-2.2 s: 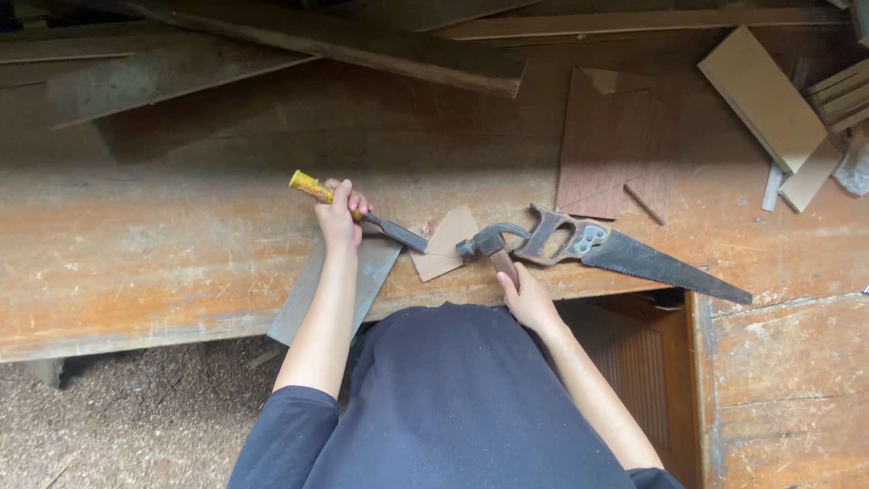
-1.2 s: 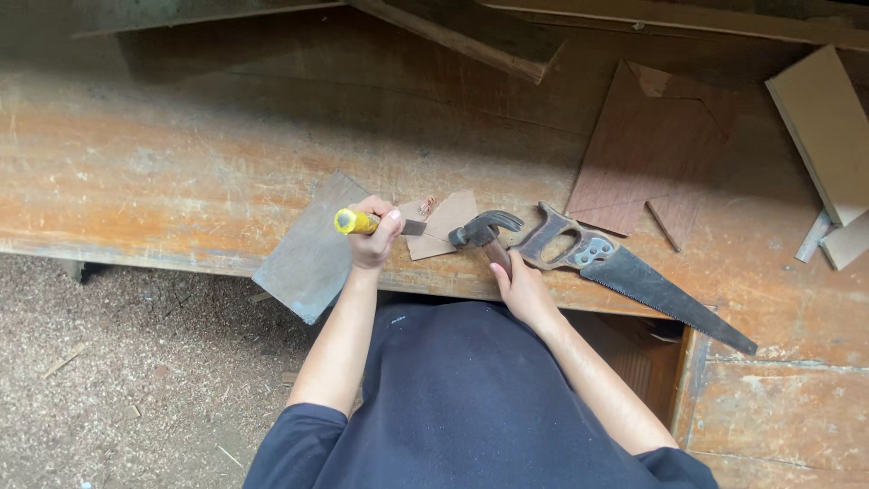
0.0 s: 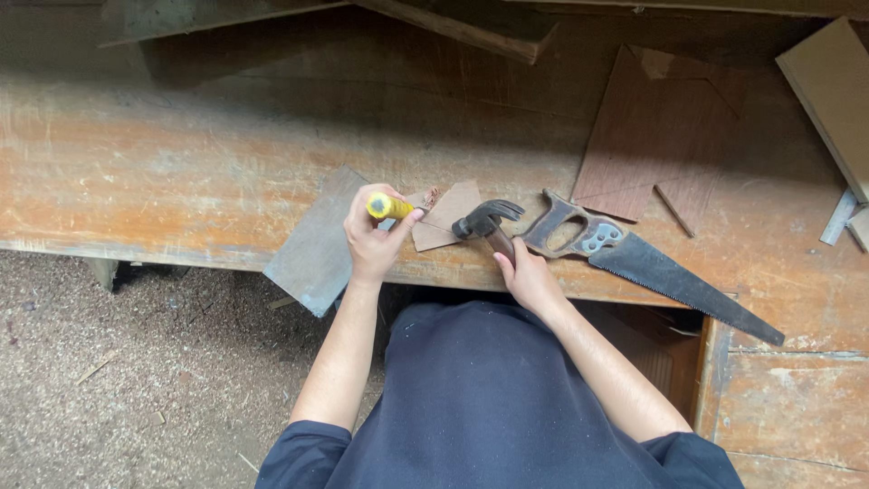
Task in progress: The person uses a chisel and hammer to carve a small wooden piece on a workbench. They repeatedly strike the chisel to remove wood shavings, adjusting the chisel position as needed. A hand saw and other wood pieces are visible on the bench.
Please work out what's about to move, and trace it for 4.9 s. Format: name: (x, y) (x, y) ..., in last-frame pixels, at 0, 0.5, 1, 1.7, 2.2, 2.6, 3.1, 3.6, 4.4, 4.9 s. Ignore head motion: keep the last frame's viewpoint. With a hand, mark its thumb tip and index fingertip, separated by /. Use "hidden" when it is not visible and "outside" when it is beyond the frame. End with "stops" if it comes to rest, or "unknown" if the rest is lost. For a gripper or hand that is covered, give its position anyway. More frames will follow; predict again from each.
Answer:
yellow-handled chisel: (395, 209) (387, 220) (408, 226) (408, 230) (408, 233) (402, 227) (411, 229) (402, 225) (409, 229) (410, 228)
claw hammer with wooden handle: (493, 231) (483, 239) (532, 288) (403, 286) (457, 439) (412, 288) (466, 351) (415, 286) (420, 299) (411, 294)
small notched plywood piece: (445, 217) (445, 217) (435, 219) (415, 213) (413, 226) (403, 230) stops
left hand: (420, 211)/(396, 197) (417, 234)/(398, 230) (424, 239)/(415, 230) (421, 255)/(416, 242) (414, 253)/(408, 247) (411, 251)/(412, 242) (418, 249)/(408, 241) (409, 248)/(415, 239) (416, 252)/(417, 243) (417, 251)/(416, 243)
right hand: (497, 254)/(510, 250) (483, 267)/(485, 253) (498, 321)/(507, 303) (395, 328)/(411, 297) (401, 425)/(418, 386) (406, 328)/(418, 310) (430, 365)/(440, 339) (403, 326)/(422, 305) (408, 350)/(417, 337) (408, 342)/(425, 320)

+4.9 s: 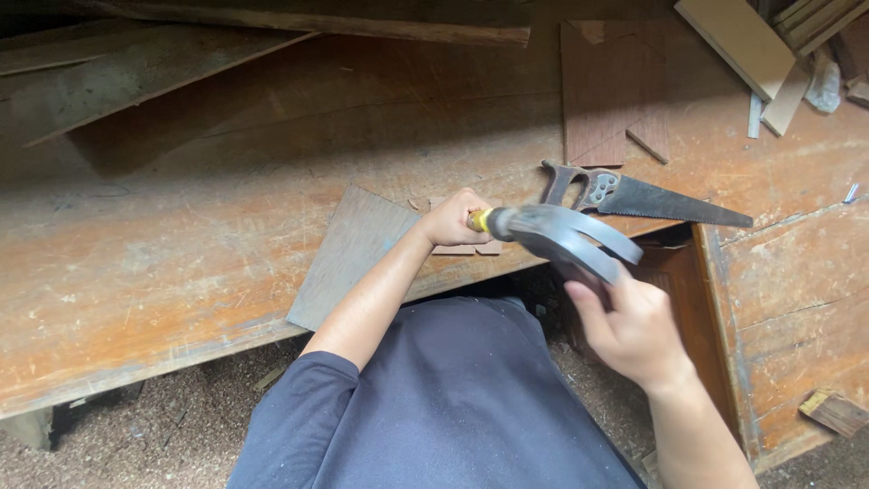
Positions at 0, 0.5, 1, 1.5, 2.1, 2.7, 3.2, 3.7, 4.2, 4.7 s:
claw hammer with wooden handle: (565, 244) (546, 238) (577, 232) (546, 238) (779, 283) (539, 242) (787, 335) (557, 236) (723, 282) (527, 240)
right hand: (580, 288)/(589, 262) (573, 285)/(581, 267) (592, 282)/(586, 248) (562, 277)/(566, 253) (732, 343)/(689, 295) (543, 283)/(549, 256) (669, 324)/(644, 300) (558, 278)/(566, 248) (660, 312)/(661, 284) (531, 264)/(536, 255)

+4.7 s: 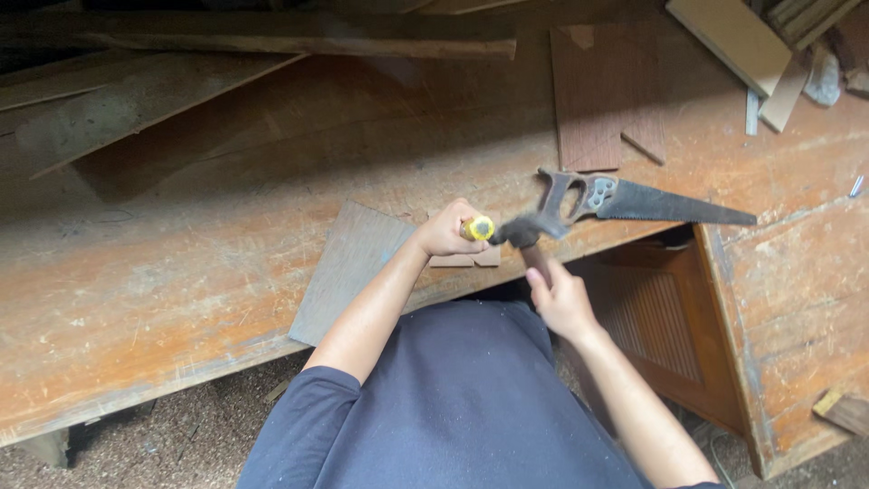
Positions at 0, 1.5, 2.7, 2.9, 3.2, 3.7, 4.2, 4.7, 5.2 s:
yellow-handled chisel: (477, 228) (442, 197) (472, 224) (478, 225) (469, 224) (475, 225) (472, 222) (467, 231) (470, 220)
claw hammer with wooden handle: (524, 243) (523, 252) (615, 153) (673, 222) (549, 201) (574, 188) (530, 228) (556, 206) (534, 227)
left hand: (486, 245)/(474, 237) (463, 212)/(446, 216) (494, 228)/(481, 234) (500, 229)/(485, 230) (495, 234)/(487, 227) (500, 220)/(486, 220) (496, 229)/(482, 224) stops
right hand: (528, 268)/(533, 258) (525, 279)/(532, 273) (621, 198)/(611, 190) (603, 225)/(593, 214) (578, 234)/(573, 214) (597, 225)/(590, 209) (567, 251)/(557, 231) (587, 240)/(576, 214) (562, 255)/(558, 231)

